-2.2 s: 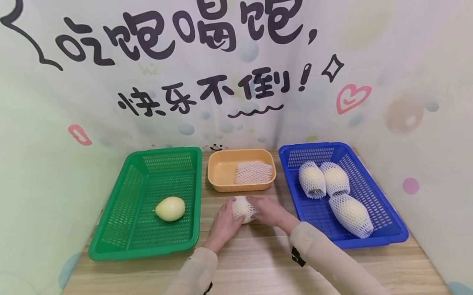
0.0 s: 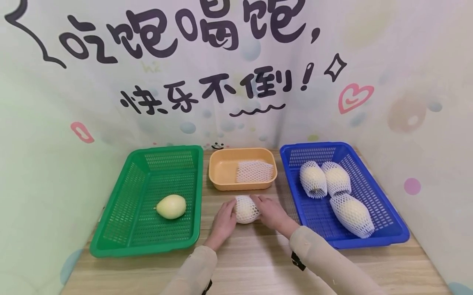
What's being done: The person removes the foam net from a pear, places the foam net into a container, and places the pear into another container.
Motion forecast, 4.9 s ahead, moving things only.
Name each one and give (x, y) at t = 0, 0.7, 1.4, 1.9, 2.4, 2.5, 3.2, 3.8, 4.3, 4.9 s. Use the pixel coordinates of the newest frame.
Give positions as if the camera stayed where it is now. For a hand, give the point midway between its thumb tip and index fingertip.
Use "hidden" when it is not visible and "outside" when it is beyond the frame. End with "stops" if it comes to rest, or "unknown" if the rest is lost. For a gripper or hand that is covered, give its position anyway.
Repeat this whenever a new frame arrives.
pale yellow pear: (245, 210) (244, 212) (244, 213) (243, 213) (242, 212) (241, 212) (244, 209) (240, 199) (220, 184) (192, 173)
white foam net sleeve: (247, 209) (250, 211) (251, 212) (250, 211) (253, 210) (252, 210) (260, 192) (267, 171) (265, 160) (260, 153)
left hand: (235, 205) (244, 209) (244, 210) (244, 210) (243, 209) (242, 208) (246, 206) (241, 195) (221, 180) (194, 168)
right hand: (254, 205) (253, 205) (256, 204) (250, 206) (257, 203) (257, 203) (270, 181) (278, 167) (277, 156) (273, 150)

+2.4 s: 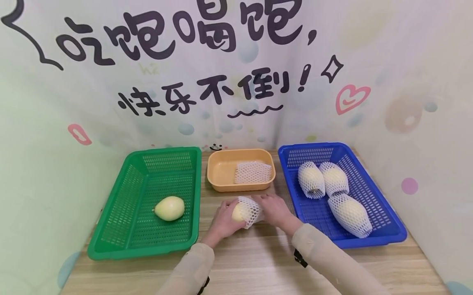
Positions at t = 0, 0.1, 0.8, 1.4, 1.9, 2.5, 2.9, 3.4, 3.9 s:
pale yellow pear: (240, 213) (239, 213) (242, 210) (238, 200) (218, 185) (190, 175) (180, 172) (165, 174) (159, 178)
white foam net sleeve: (251, 211) (251, 211) (258, 193) (265, 172) (263, 161) (258, 154) (258, 151) (253, 148) (248, 150)
left hand: (242, 210) (241, 209) (245, 207) (239, 196) (219, 181) (192, 170) (181, 166) (166, 169) (159, 173)
right hand: (256, 204) (255, 204) (269, 182) (276, 167) (275, 157) (271, 151) (270, 148) (265, 145) (260, 147)

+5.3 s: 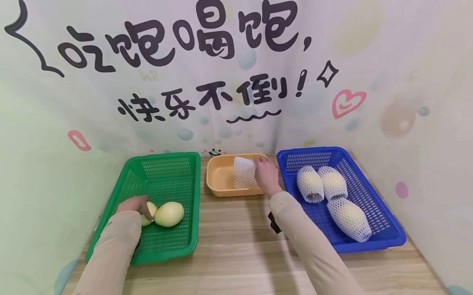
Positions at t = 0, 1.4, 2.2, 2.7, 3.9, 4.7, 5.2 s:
pale yellow pear: (147, 213) hidden (133, 229) stops
right hand: (255, 163) (244, 179) (269, 152) (307, 151) (342, 205) (341, 210) unknown

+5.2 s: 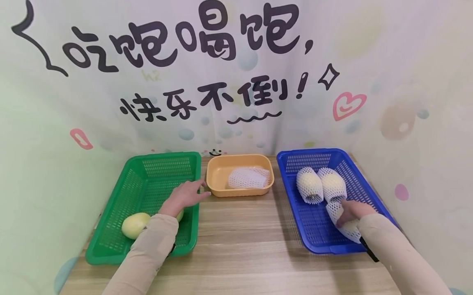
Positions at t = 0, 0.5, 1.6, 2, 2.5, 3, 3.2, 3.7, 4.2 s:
pale yellow pear: hidden hidden (324, 186) (314, 182) (308, 182) (300, 182) (297, 182) (288, 184) (278, 187)
white foam net sleeve: hidden hidden (325, 192) (316, 190) (308, 188) (299, 187) (296, 187) (286, 189) (275, 192)

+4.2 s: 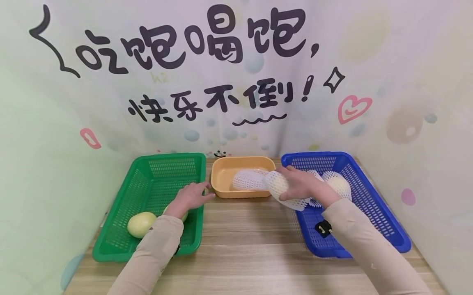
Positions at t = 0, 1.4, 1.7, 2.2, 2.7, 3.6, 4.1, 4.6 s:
pale yellow pear: (283, 188) (261, 195) (256, 200) (251, 206) (248, 210) (242, 215) stops
white foam net sleeve: (284, 190) (261, 196) (255, 200) (250, 206) (246, 210) (239, 215) stops
left hand: (213, 192) (212, 192) (212, 192) (212, 192) (212, 192) (212, 192) (213, 193) (225, 195)
right hand: (276, 183) (256, 192) (252, 196) (247, 203) (244, 207) (238, 214) (238, 213) (243, 211)

